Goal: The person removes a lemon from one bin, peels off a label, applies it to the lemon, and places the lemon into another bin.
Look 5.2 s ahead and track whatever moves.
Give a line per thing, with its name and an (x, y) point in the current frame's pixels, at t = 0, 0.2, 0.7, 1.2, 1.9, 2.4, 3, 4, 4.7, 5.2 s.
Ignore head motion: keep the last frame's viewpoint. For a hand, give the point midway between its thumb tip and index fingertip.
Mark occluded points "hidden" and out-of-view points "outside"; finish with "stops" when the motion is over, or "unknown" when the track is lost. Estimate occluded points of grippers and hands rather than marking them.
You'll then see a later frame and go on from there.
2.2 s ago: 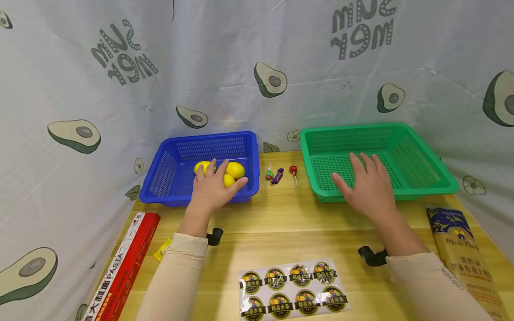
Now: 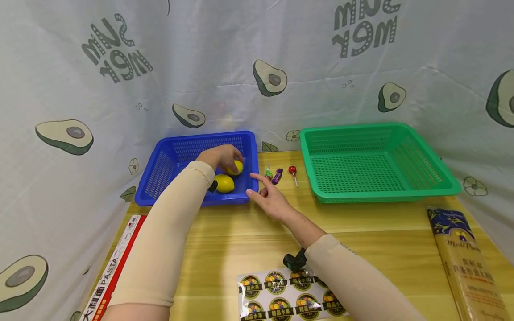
yellow lemon: (234, 167) (233, 162) (228, 159) (237, 226) (281, 244) (282, 244) (279, 251) stops
round black and gold fruit sticker: (321, 281) (321, 281) (321, 281) (321, 281) (321, 281) (321, 281) (321, 281) (317, 275) (321, 273) (309, 260)
left hand: (250, 168) (248, 162) (243, 161) (255, 229) (298, 245) (298, 241) (299, 306) (295, 294) (295, 293) (300, 291)
right hand: (258, 183) (257, 184) (258, 183) (263, 180) (327, 209) (328, 247) (323, 280) (323, 274) (330, 267) (328, 263)

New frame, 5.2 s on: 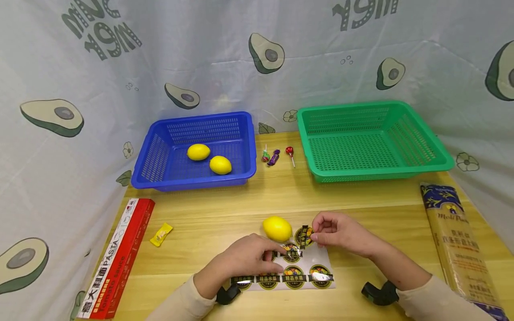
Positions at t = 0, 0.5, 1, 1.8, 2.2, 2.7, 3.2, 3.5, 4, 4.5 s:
yellow lemon: (277, 228) (277, 228) (277, 228) (277, 228) (277, 228) (277, 228) (277, 227) (275, 220) (276, 198) (276, 200)
round black and gold fruit sticker: (305, 236) (287, 237) (278, 226) (279, 228) (279, 228) (278, 229) (278, 227) (277, 222) (279, 197) (279, 202)
left hand: (297, 265) (293, 254) (284, 241) (285, 244) (285, 243) (284, 244) (281, 240) (281, 221) (284, 200) (285, 203)
right hand: (323, 239) (299, 232) (288, 220) (288, 220) (288, 222) (289, 222) (287, 220) (287, 211) (284, 195) (284, 193)

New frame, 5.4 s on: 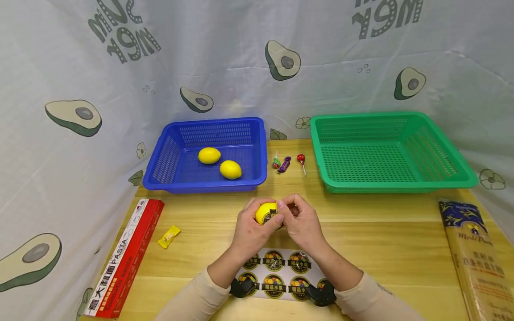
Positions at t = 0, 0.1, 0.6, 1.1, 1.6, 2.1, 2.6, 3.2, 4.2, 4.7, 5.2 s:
yellow lemon: (269, 215) (269, 215) (274, 217) (283, 206) (284, 207) (283, 208) (283, 209) (280, 208) (324, 175) (368, 159) (374, 169)
round black and gold fruit sticker: (272, 217) (273, 218) (276, 220) (283, 208) (285, 209) (285, 211) (286, 210) (281, 209) (335, 182) (378, 161) (384, 169)
left hand: (290, 211) (288, 209) (280, 203) (288, 205) (287, 205) (285, 205) (284, 205) (288, 208) (331, 175) (377, 158) (384, 169)
right hand: (288, 207) (288, 207) (288, 208) (300, 195) (288, 202) (291, 199) (298, 196) (316, 200) (416, 182) stops

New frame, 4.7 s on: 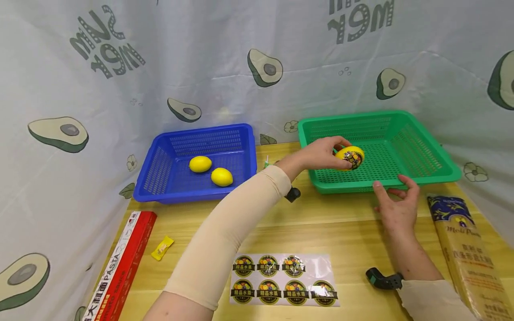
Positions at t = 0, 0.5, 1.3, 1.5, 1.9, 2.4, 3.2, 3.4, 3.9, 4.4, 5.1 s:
yellow lemon: (349, 158) (357, 167) (334, 170) stops
yellow lemon: (222, 177) (222, 177) (222, 177) (222, 177) (222, 177) (222, 177) (222, 176) (222, 176) (220, 162) (211, 191) (258, 241)
round black and gold fruit sticker: (353, 160) (361, 167) (332, 167) stops
left hand: (363, 157) (370, 167) (327, 168) (282, 171) (240, 173) (236, 170) (236, 176) (236, 175) (235, 163) (227, 193) (273, 242)
right hand: (401, 179) (401, 178) (399, 178) (381, 179) (290, 187) (254, 171) (254, 172) (254, 172) (254, 173) (254, 173) (267, 174)

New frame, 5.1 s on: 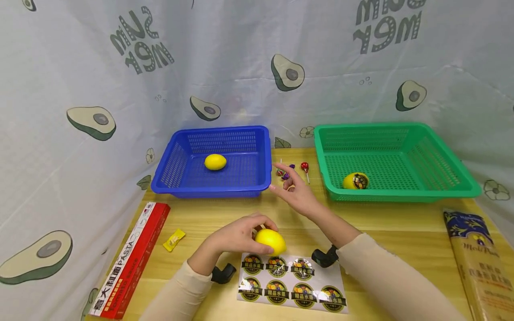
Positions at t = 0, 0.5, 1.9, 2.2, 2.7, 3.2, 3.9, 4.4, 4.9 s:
yellow lemon: (271, 242) (296, 219) (298, 225) stops
round black and gold fruit sticker: (302, 268) (302, 268) (302, 268) (302, 261) (302, 260) (304, 251) (302, 249) (304, 239) (303, 229)
left hand: (285, 244) (311, 223) (292, 266) (293, 267) (294, 266) (294, 266) (304, 254) (307, 250) (310, 245)
right hand: (282, 177) (326, 224) (311, 263) (312, 261) (314, 261) (320, 252) (317, 250) (321, 239) (313, 223)

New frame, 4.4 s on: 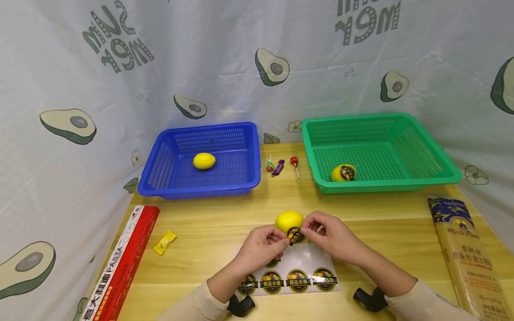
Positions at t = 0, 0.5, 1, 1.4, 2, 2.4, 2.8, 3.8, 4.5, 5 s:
yellow lemon: (289, 222) (289, 222) (289, 222) (289, 222) (290, 222) (290, 222) (290, 221) (283, 203) (270, 211) (272, 213)
round black and gold fruit sticker: (295, 235) (293, 226) (293, 223) (292, 222) (290, 222) (291, 223) (289, 221) (285, 208) (271, 217) (272, 216)
left hand: (299, 245) (302, 240) (302, 236) (301, 235) (299, 235) (297, 234) (293, 230) (288, 198) (289, 206) (275, 206)
right hand: (312, 234) (303, 219) (299, 213) (299, 214) (299, 215) (299, 215) (299, 211) (295, 191) (284, 201) (287, 199)

